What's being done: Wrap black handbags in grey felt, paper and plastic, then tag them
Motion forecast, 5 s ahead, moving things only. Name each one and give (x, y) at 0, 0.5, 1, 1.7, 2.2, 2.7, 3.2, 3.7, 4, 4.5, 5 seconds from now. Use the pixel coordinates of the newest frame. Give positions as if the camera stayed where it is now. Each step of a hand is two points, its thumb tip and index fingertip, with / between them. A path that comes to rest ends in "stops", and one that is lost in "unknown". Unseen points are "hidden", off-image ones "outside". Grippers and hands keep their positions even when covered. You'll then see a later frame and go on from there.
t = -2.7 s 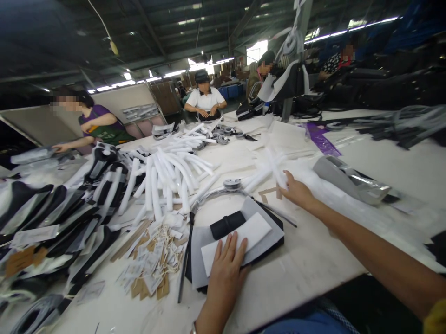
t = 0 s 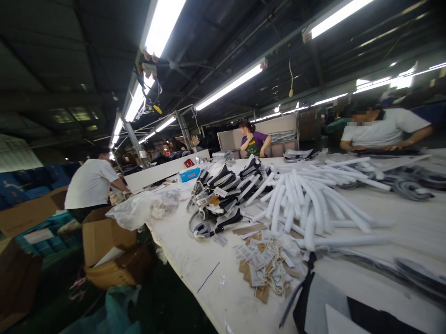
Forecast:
black handbag wrapped in grey felt: hidden hidden outside outside (381, 318) (379, 310) (401, 331) (387, 318) (364, 298) (373, 304) outside
white rectangular foam pad: hidden hidden outside (328, 310) (314, 298) (315, 298) (315, 297) (311, 292) (327, 303) (354, 321) outside

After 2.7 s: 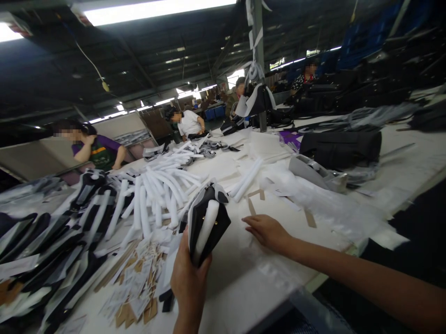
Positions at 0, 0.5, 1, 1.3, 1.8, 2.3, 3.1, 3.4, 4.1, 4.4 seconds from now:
black handbag wrapped in grey felt: (203, 230) (211, 231) (207, 230) (199, 229) (202, 228) (214, 244) (223, 261) stops
white rectangular foam pad: (176, 264) (176, 263) (174, 262) (184, 256) (199, 249) (211, 242) (224, 261) stops
translucent plastic strip: (268, 264) (270, 275) (270, 275) hidden hidden hidden hidden hidden (227, 204) (248, 269)
left hand: (201, 249)/(183, 229) (204, 252)/(191, 228) (203, 251)/(187, 230) (198, 248)/(179, 232) (200, 249)/(182, 230) (221, 256)/(230, 232) (247, 262)/(247, 244) stops
right hand: (246, 231)/(241, 223) (252, 233)/(249, 215) (232, 228)/(226, 227) (222, 209)/(220, 202) unknown

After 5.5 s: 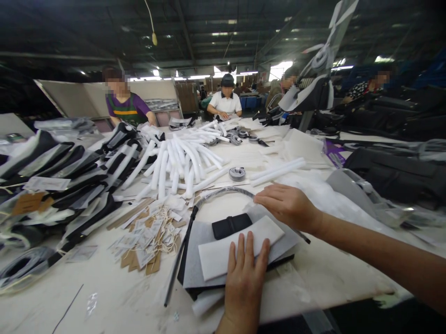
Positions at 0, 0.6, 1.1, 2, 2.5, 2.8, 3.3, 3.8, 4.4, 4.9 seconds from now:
translucent plastic strip: (272, 213) (275, 237) (277, 241) (309, 310) (291, 300) (288, 296) (282, 287) (282, 287) (296, 324) (295, 319)
left hand: (263, 262)/(268, 241) (261, 262)/(265, 241) (268, 267)/(274, 246) (250, 258)/(267, 244) (255, 261)/(267, 246) (258, 261)/(267, 247) (260, 259)/(268, 247) (260, 260)/(267, 247) (253, 261)/(267, 246) (252, 261)/(267, 246)
right hand: (263, 203)/(255, 204) (282, 240)/(274, 238) (287, 252)/(276, 248) (320, 306)/(295, 290) outside/(294, 333) unknown

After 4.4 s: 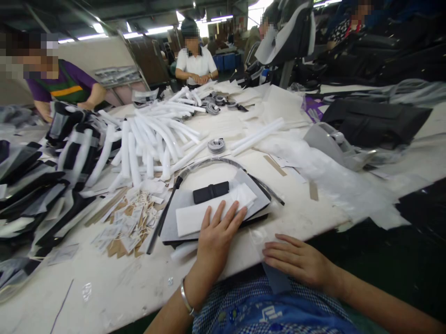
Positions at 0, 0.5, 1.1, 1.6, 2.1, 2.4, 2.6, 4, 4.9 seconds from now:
translucent plastic strip: (272, 264) (270, 262) (267, 254) (263, 243) (263, 248) (263, 248) (262, 248) (249, 214) (247, 204)
right hand: (285, 266)/(268, 262) (276, 269)/(264, 267) (276, 263)/(268, 265) (269, 244)/(261, 222) (271, 265)/(262, 248) (280, 259)/(263, 253) (279, 258)/(264, 252) (248, 205)/(256, 212) (241, 199)/(241, 203)

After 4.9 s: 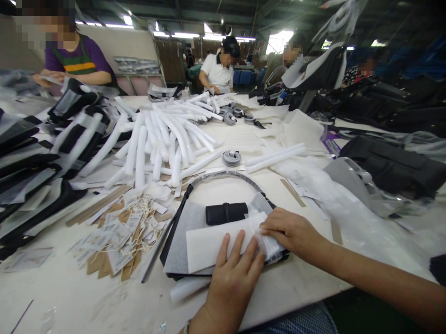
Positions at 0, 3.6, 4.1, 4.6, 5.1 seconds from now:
piece of clear tape: hidden (432, 230) (375, 273) (263, 231) (260, 230)
left hand: (261, 263)/(263, 253) (259, 259)/(284, 245) (272, 268)/(274, 239) (275, 266)/(270, 238) (274, 270)/(274, 242)
right hand: (262, 229)/(260, 232) outside/(440, 234) (389, 288)/(374, 284) (272, 239)/(275, 234) (265, 234)/(266, 229)

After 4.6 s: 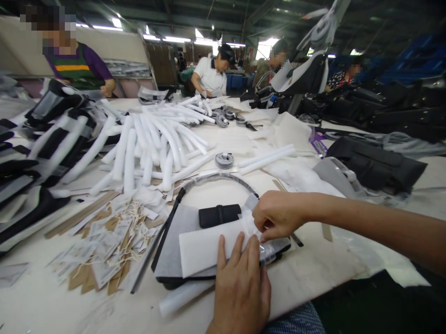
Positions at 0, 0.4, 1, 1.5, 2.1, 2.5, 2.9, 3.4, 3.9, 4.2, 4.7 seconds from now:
black handbag wrapped in grey felt: (220, 239) (220, 239) (220, 239) (220, 239) (220, 239) (220, 239) (220, 239) (225, 241) (227, 237) (234, 235) (230, 237)
white rectangular foam pad: (220, 244) (220, 244) (220, 244) (220, 244) (220, 244) (220, 244) (220, 244) (225, 239) (229, 232) stops
piece of clear tape: (256, 232) (254, 231) (254, 232) (249, 223) (252, 227) (251, 225) (251, 223) (256, 231) (261, 238) (266, 250) (265, 249)
left hand: (268, 267)/(262, 238) (268, 272)/(267, 242) (268, 267)/(266, 246) (265, 266)/(265, 247) (266, 272)/(265, 245) (260, 271)/(267, 245) (257, 270)/(265, 244) (246, 281)/(259, 255) (204, 248)/(216, 242) (205, 289)/(215, 242) (190, 269)/(215, 247)
right hand: (265, 240)/(268, 235) (258, 235)/(259, 230) (251, 231)/(253, 220) (243, 217)/(244, 206) (253, 237)/(230, 202) (243, 216)/(231, 201) (254, 239)/(235, 204) (267, 255)/(250, 241) (278, 264)/(260, 258) (267, 305)/(249, 294) (227, 332)/(210, 294)

